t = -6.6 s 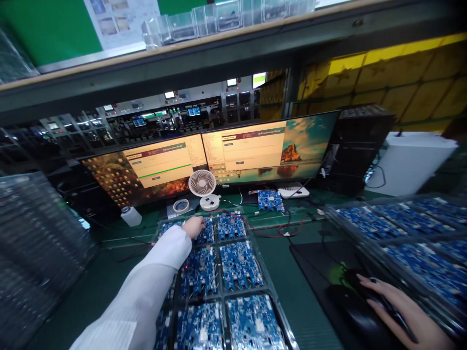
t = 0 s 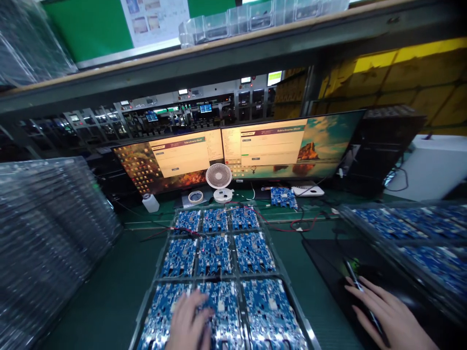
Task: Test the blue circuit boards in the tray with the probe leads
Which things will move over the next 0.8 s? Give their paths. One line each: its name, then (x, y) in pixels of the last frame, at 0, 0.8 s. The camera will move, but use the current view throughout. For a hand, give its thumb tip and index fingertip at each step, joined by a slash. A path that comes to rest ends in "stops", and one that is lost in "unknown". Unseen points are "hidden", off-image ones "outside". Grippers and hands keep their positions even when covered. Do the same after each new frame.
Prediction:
black pen: (363, 297) (372, 301)
left hand: (200, 308)/(208, 294) (216, 251)/(216, 255)

